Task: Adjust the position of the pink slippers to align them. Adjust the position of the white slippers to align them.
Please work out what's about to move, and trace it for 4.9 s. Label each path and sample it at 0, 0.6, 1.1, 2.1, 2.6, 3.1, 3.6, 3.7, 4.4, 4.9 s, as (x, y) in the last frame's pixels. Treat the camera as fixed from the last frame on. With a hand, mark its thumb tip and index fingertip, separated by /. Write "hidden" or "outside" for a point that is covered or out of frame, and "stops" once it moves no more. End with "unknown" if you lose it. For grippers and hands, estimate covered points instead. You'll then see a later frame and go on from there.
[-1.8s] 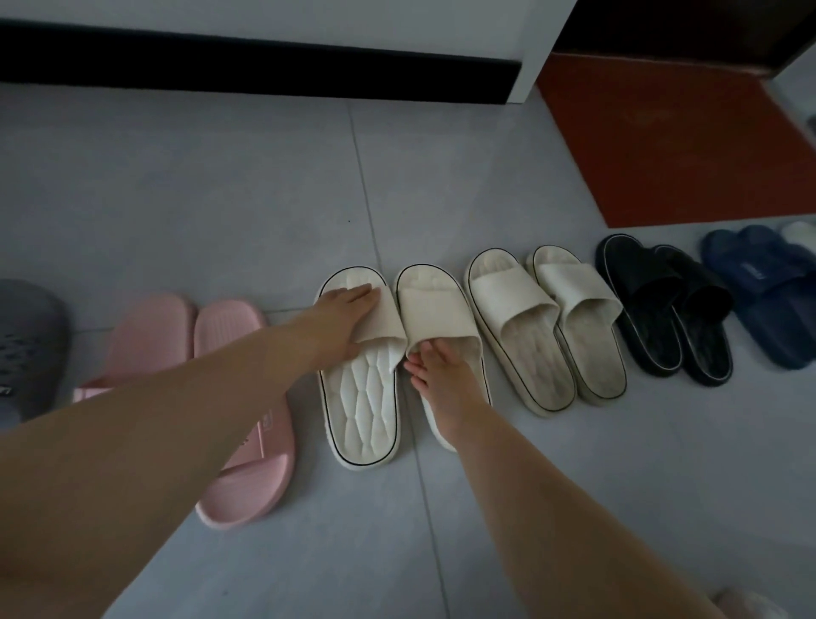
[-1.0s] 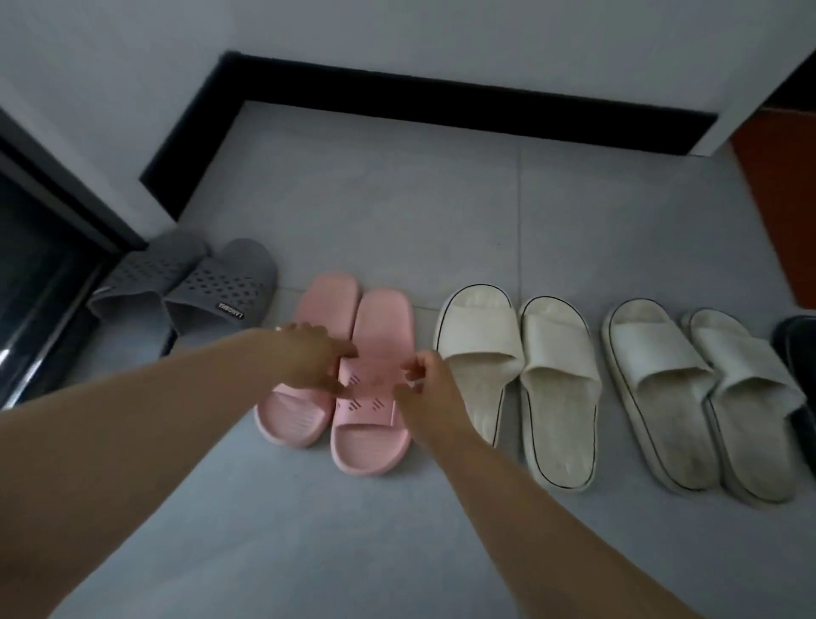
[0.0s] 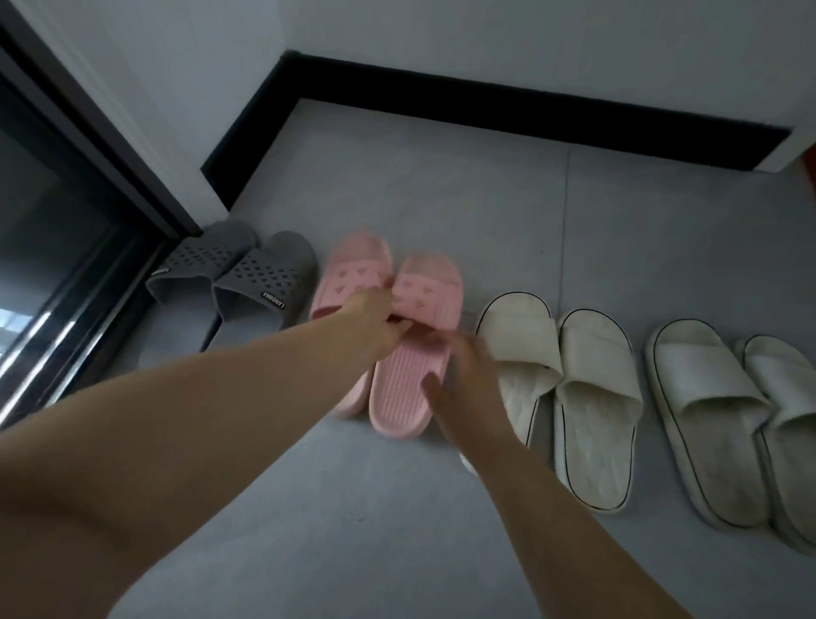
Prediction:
white quilted slipper with black trim: (514, 370) (514, 370) (514, 370) (514, 370) (514, 370) (514, 370) (506, 382) (501, 378) stops
white quilted slipper with black trim: (598, 405) (598, 405) (598, 405) (598, 405) (598, 405) (598, 405) (581, 405) (575, 401) stops
pink slipper: (416, 342) (419, 359) (419, 358) (411, 353) (407, 348) stops
pink slipper: (349, 313) (350, 337) (350, 339) (347, 337) (342, 333) (342, 321) stops
left hand: (390, 295)/(405, 287) (367, 360)/(384, 333) (211, 298)/(199, 259) (338, 335)/(337, 282) (326, 304)/(348, 269) (455, 340)/(473, 292) (476, 354)/(528, 314) (474, 348)/(526, 308) (462, 346)/(517, 304) (475, 353)/(516, 311)
right hand: (429, 377)/(428, 336) (416, 399)/(442, 345) (414, 401)/(450, 342) (409, 397)/(436, 338) (419, 391)/(423, 334) (590, 417)/(628, 419) (617, 398)/(627, 359) (610, 397)/(622, 356) (613, 397)/(615, 354) (619, 409)/(634, 363)

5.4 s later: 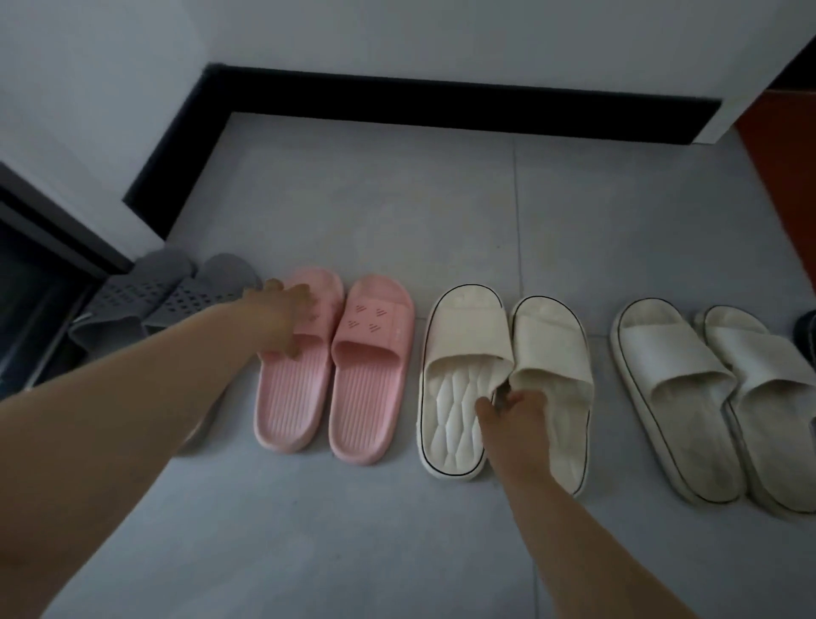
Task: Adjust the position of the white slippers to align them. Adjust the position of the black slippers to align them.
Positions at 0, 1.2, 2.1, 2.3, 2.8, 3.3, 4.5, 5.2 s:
pink slipper: (298, 359) (294, 333) stops
worn off-white slipper: (677, 397) (677, 397) (652, 398) (656, 402) (648, 395) stops
left hand: (297, 359)/(301, 292) (364, 325)/(364, 280) (635, 376)/(632, 330) (657, 387)/(632, 342) outside outside outside outside
right hand: (481, 399)/(502, 396) (525, 390)/(519, 391) (797, 394)/(759, 350) (800, 391)/(761, 354) outside outside outside outside

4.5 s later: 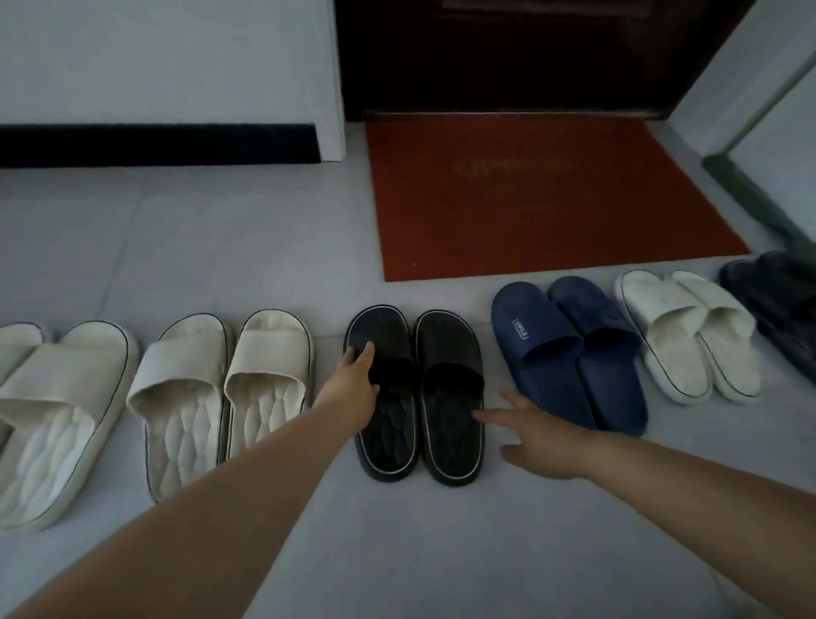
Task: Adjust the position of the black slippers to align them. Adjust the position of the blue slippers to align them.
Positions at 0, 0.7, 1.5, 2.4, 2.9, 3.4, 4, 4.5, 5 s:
black slipper with white trim: (381, 391) (391, 380) (387, 372) stops
black slipper with white trim: (450, 394) (461, 362) (450, 364) stops
navy blue slipper: (541, 356) (541, 356) (541, 356) (527, 359) (523, 335) stops
navy blue slipper: (603, 352) (603, 352) (603, 352) (589, 351) (587, 341) stops
large black quilted slipper: (769, 313) (769, 313) (769, 313) (769, 313) (769, 313) (769, 313) (769, 313) (773, 329) (776, 325)
large black quilted slipper: (797, 281) (797, 281) (797, 281) (797, 281) (797, 281) (797, 281) outside outside outside
left hand: (372, 380)/(366, 334) (371, 371)/(360, 325) (488, 321)/(480, 287) (525, 343)/(502, 320) (660, 356)/(665, 316) (679, 359)/(665, 324) (724, 350)/(730, 318) (726, 356)/(716, 312) (720, 357)/(715, 311)
right hand: (493, 444)/(469, 401) (467, 388)/(469, 339) (591, 363)/(578, 353) (621, 337)/(607, 308) (712, 346)/(689, 325) (705, 345)/(684, 325) outside (796, 321)/(794, 309) (797, 314)/(800, 307)

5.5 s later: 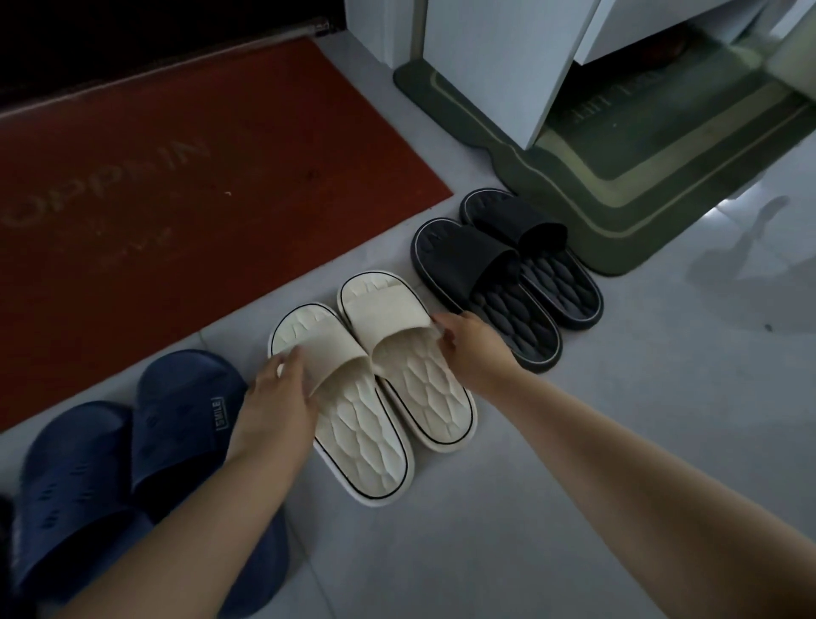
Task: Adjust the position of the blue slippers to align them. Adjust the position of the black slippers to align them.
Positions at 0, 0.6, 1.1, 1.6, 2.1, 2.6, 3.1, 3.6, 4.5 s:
navy blue slipper: (79, 510) (79, 510) (79, 510) (79, 510) (79, 510) (112, 547) (123, 536) (103, 548) (103, 548)
navy blue slipper: (204, 466) (204, 466) (204, 466) (204, 466) (204, 466) (211, 478) (230, 463) (205, 479) (205, 479)
small cream quilted slipper: (340, 400) (335, 384) (334, 383) (334, 383) (332, 388) (330, 381) stops
small cream quilted slipper: (408, 357) (399, 342) (399, 343) (399, 343) (398, 349) (373, 341) stops
large black quilted slipper: (485, 291) (485, 291) (481, 293) (464, 297) (464, 297) (464, 297) (464, 297) (464, 297) hidden
left hand: (318, 386)/(299, 343) (311, 366)/(293, 327) (310, 368)/(294, 328) (289, 397)/(272, 337) (314, 423)/(306, 370) (58, 603)/(11, 521) (43, 572)/(25, 501) outside outside
right hand: (441, 335)/(426, 316) (436, 320)/(419, 296) (500, 282)/(498, 257) (444, 318)/(431, 309) (404, 356)/(389, 315) (210, 479)/(205, 395) (242, 432)/(212, 386) outside outside

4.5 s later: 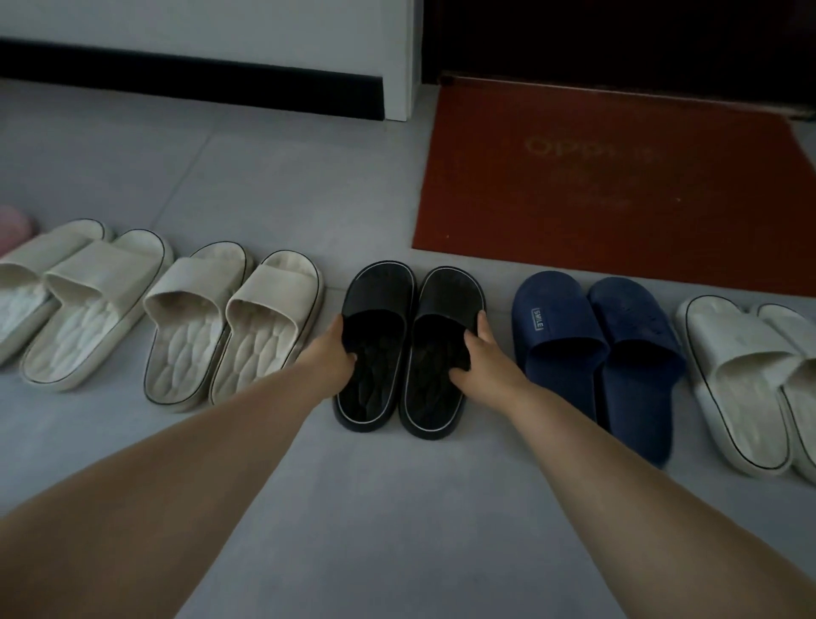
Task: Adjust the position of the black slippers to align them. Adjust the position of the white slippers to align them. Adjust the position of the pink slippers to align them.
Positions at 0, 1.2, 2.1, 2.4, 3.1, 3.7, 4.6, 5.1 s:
white quilted slipper with black trim: (97, 305) (97, 305) (97, 305) (97, 305) (103, 305) (110, 291) stops
pink slipper: (9, 227) (9, 227) (9, 227) (9, 227) (9, 227) (9, 227) outside outside
worn off-white slipper: (194, 323) (199, 317) (215, 313) stops
left hand: (351, 352)/(343, 317) (236, 305)/(235, 321) outside (4, 304)/(11, 274) (46, 294)/(61, 266) outside outside outside
right hand: (447, 372)/(453, 333) (376, 394)/(379, 335) (140, 358)/(137, 336) (81, 335)/(96, 300) (88, 335)/(128, 297) outside outside outside

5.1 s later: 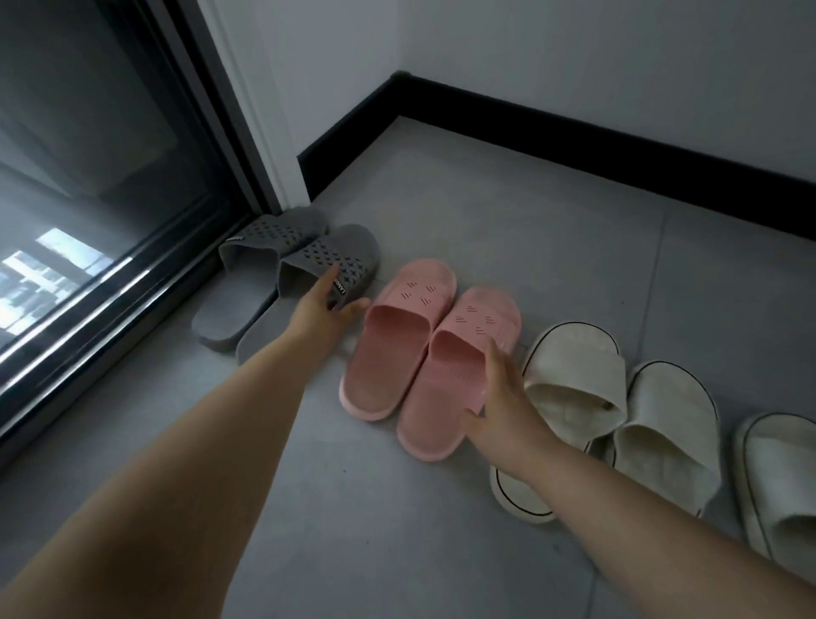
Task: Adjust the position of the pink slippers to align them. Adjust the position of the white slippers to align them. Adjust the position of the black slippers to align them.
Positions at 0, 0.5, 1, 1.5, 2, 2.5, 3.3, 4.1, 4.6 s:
pink slipper: (459, 371) (472, 354) (472, 354) (472, 354) (472, 354) (472, 354) (472, 354) (472, 354) hidden
worn off-white slipper: (783, 498) (783, 498) (783, 498) (801, 543) outside outside outside outside outside
left hand: (368, 298)/(335, 263) (396, 329)/(342, 283) outside outside outside outside outside outside outside
right hand: (457, 408)/(487, 333) (528, 460)/(548, 385) outside outside outside outside outside outside outside

